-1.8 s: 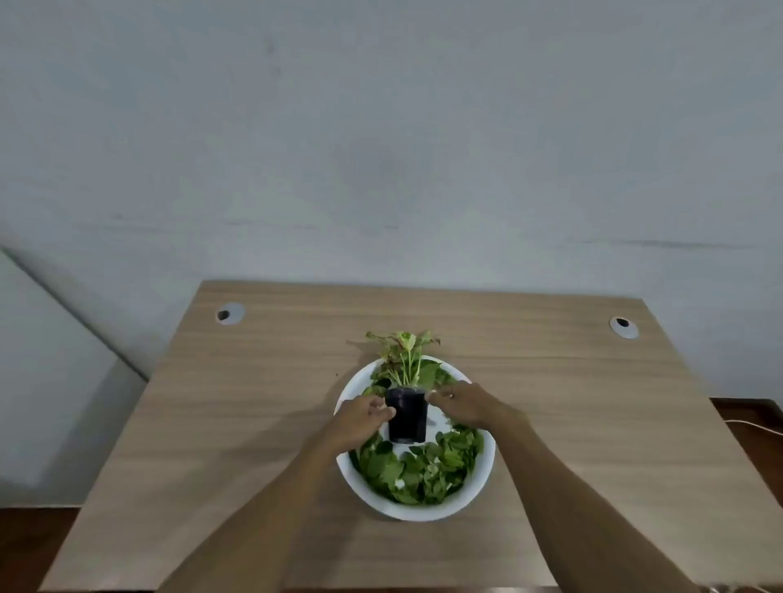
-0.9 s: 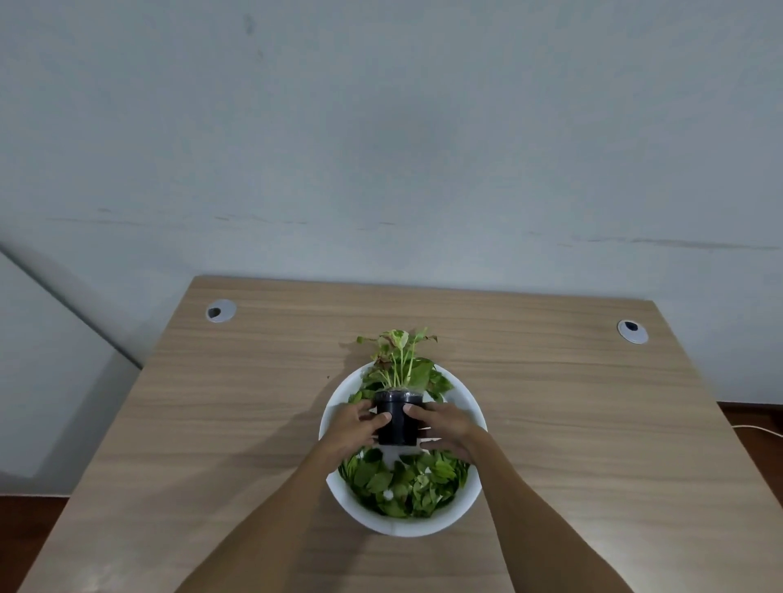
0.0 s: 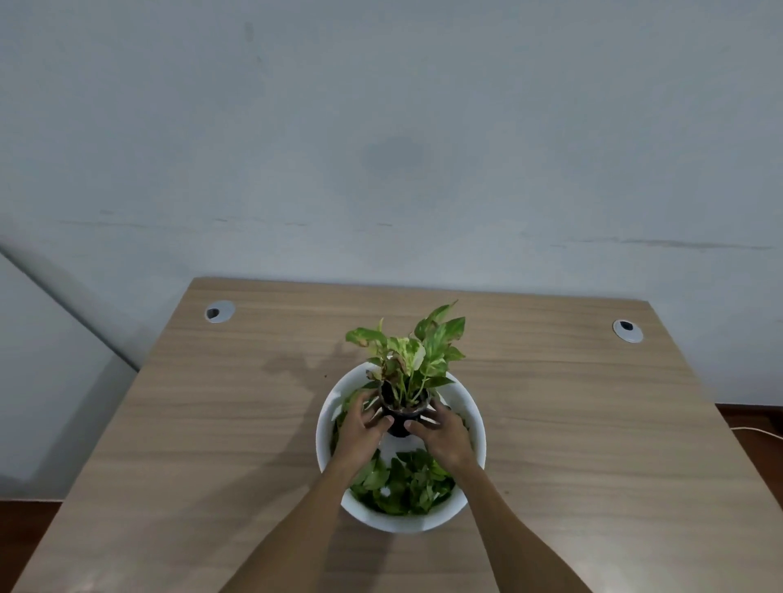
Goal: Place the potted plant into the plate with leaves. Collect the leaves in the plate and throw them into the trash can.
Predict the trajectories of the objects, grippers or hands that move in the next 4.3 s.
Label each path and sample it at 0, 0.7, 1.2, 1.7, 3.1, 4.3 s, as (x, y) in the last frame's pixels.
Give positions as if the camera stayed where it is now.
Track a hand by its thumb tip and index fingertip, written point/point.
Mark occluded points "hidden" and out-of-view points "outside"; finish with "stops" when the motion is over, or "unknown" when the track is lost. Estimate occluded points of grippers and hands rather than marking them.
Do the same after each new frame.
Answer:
green plant in black pot: (404, 386) (401, 404) (402, 409) stops
handful of green leaves: (377, 485) (377, 485) (377, 485) (369, 479) (379, 493) (390, 498)
handful of green leaves: (426, 483) (426, 483) (426, 483) (413, 484) (405, 507) (406, 506)
left hand: (390, 419)/(382, 391) (391, 429)/(382, 408) (372, 436)/(380, 414) (357, 477)/(356, 466) (379, 486)/(381, 442) (376, 495)/(384, 491)
right hand: (406, 424)/(412, 397) (406, 433)/(409, 416) (419, 434)/(419, 419) (437, 453)/(436, 427) (414, 503)/(420, 445) (417, 499)/(408, 493)

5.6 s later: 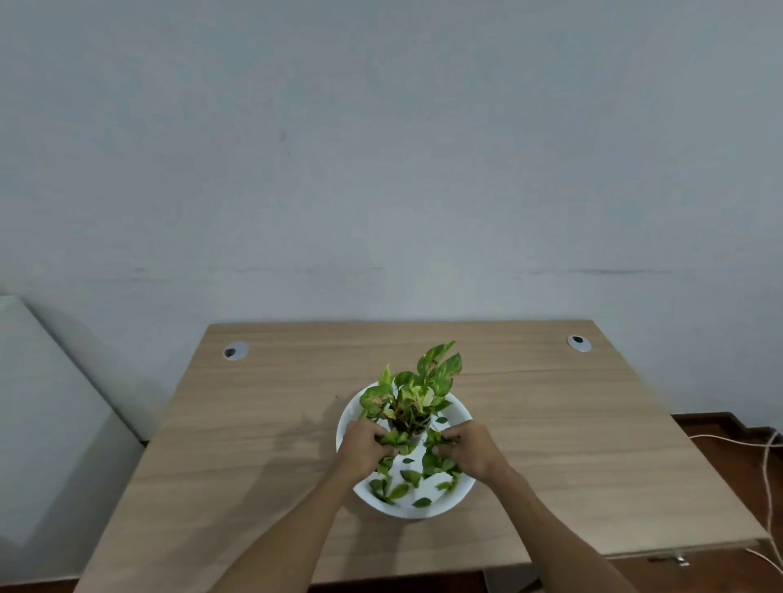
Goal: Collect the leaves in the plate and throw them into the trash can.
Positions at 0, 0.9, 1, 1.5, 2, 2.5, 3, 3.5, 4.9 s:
handful of green leaves: (393, 441) (389, 451) (383, 453) (275, 463) (70, 496) outside outside outside outside
handful of green leaves: (437, 451) (433, 451) (422, 452) (333, 452) (164, 460) (45, 525) (87, 576) outside outside
left hand: (398, 454)/(380, 459) (400, 460)/(396, 459) (394, 462)/(389, 459) (285, 465)/(273, 464) (81, 495)/(74, 494) outside outside outside outside
right hand: (439, 455)/(445, 462) (431, 451)/(440, 460) (421, 454)/(426, 460) (324, 453)/(342, 459) (130, 468)/(138, 468) outside/(0, 525) (53, 568)/(61, 565) outside (99, 592)/(117, 582)

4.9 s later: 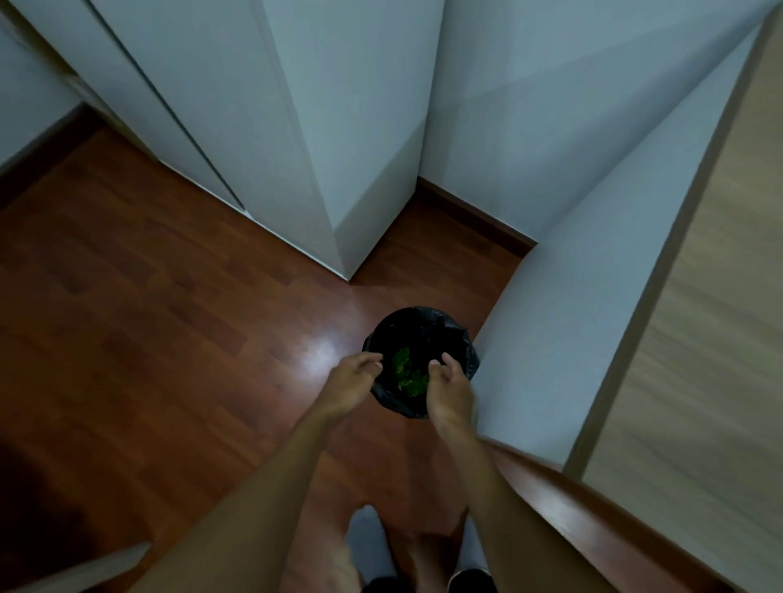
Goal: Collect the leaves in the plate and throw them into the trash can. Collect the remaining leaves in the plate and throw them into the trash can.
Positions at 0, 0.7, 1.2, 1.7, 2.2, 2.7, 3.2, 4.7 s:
left hand: (377, 362)/(383, 354) (339, 207)/(353, 222) unknown
right hand: (436, 359)/(443, 351) (523, 161)/(512, 158) unknown

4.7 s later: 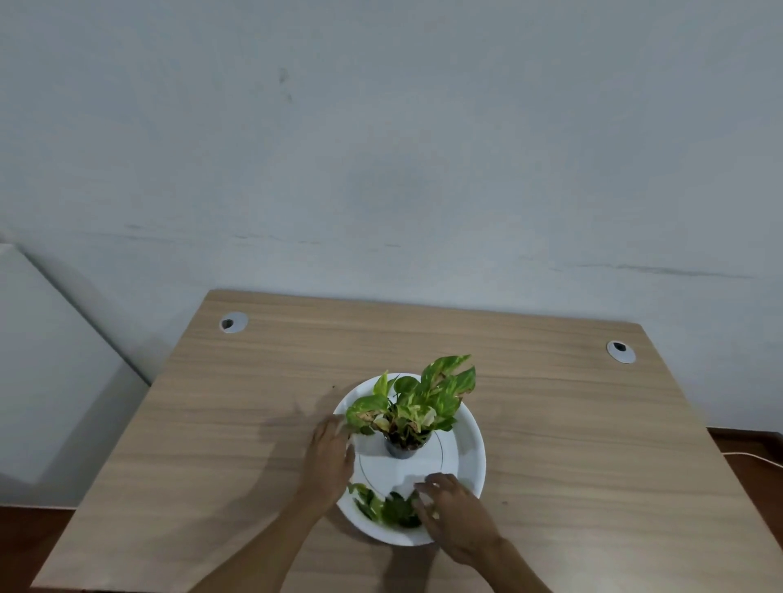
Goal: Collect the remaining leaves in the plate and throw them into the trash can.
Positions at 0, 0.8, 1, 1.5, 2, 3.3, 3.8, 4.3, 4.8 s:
green plant in black pot: (407, 418) (417, 412) (432, 419) (437, 420) (437, 420) (420, 412) (413, 408) (408, 404) (399, 400)
round white plate: (406, 459) (417, 449) (433, 455) (435, 455) (436, 455) (421, 448) (411, 447) (406, 441) (399, 440)
small bunch of loose green leaves: (389, 507) (411, 503) (476, 479) (470, 492) (471, 492) (459, 487) (442, 486) (411, 493) (401, 488)
left hand: (350, 451)/(356, 430) (352, 477)/(351, 473) (381, 508)/(380, 503) (364, 461)/(361, 465) (365, 458)/(362, 459) (359, 478)/(357, 474) (344, 462)/(346, 456) (347, 465)/(341, 459) (344, 465)/(340, 455)
right hand: (413, 498)/(414, 483) (433, 488)/(429, 471) (428, 499)/(412, 467) (378, 483)/(375, 438) (410, 511)/(385, 472) (390, 510)/(379, 475) (415, 518)/(401, 502) (443, 473)/(434, 449) (438, 438)/(437, 399)

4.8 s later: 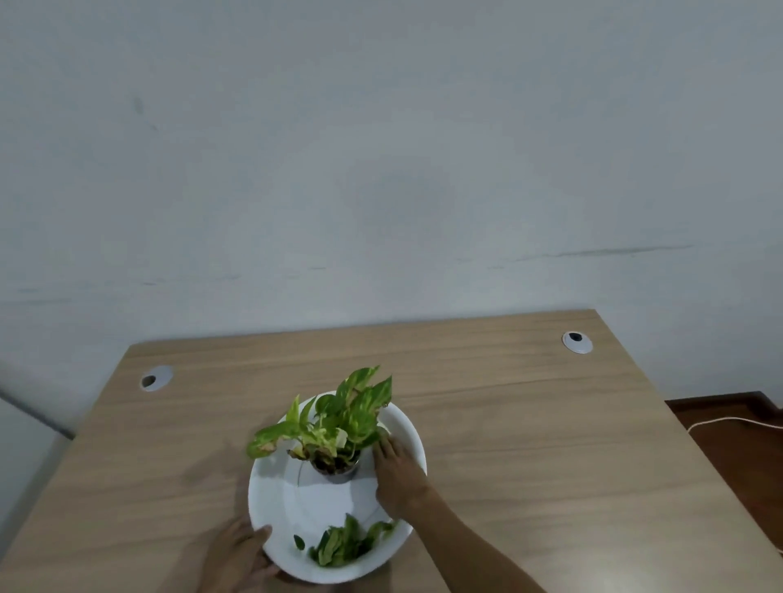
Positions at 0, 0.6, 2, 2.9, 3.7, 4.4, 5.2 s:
small bunch of loose green leaves: (344, 543) (326, 538) (293, 547) (310, 539) (305, 531) (301, 544) (303, 520)
left hand: (274, 528)/(272, 516) (262, 508)/(262, 516) (260, 521)/(257, 529) (258, 516)/(256, 524) (258, 491)/(253, 465) (252, 508)/(254, 489) (231, 502)/(233, 494)
right hand: (383, 476)/(380, 430) (379, 488)/(374, 446) (303, 551)/(295, 521) (310, 547)/(309, 517) (321, 545)/(315, 502) (340, 540)/(289, 520) (308, 522)/(291, 520)

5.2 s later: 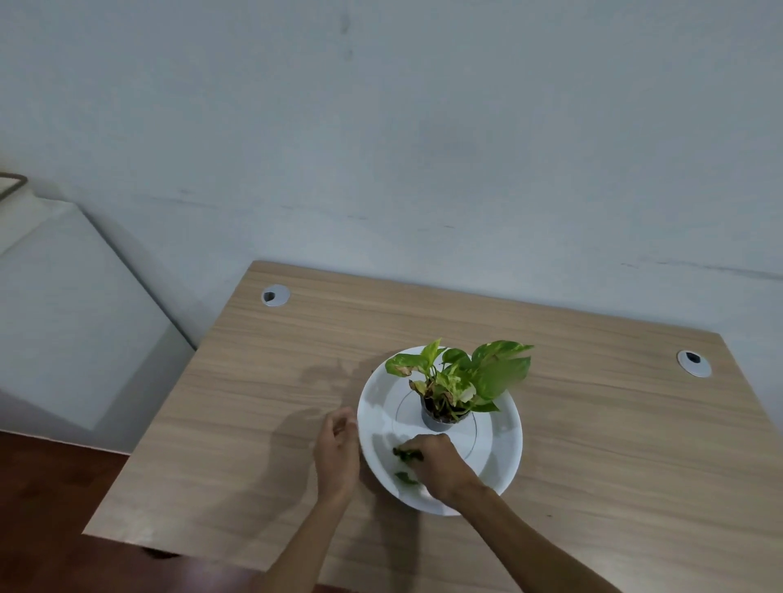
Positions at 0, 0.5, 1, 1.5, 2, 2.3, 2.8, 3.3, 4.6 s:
small bunch of loose green leaves: (407, 455) (370, 415) (366, 430) (369, 427) (358, 430) (354, 440) stops
few small green leaves: (406, 478) (406, 478) (406, 478) (406, 478) (406, 478) (406, 478) (406, 478) (406, 478) (420, 487)
left hand: (354, 421)/(355, 415) (352, 406)/(379, 389) (366, 411)/(379, 391) (375, 414)/(388, 396) (352, 415)/(370, 401) (349, 425)/(368, 410) (347, 427)/(366, 413) (350, 424)/(368, 411) (351, 422)/(373, 412)
right hand: (414, 458)/(397, 452) (359, 423)/(349, 416) (362, 431)/(352, 414) (386, 423)/(370, 402) (419, 465)/(406, 449) (433, 479)/(414, 465) (416, 458)/(401, 455) (387, 429)/(380, 388) (434, 482)/(420, 484)

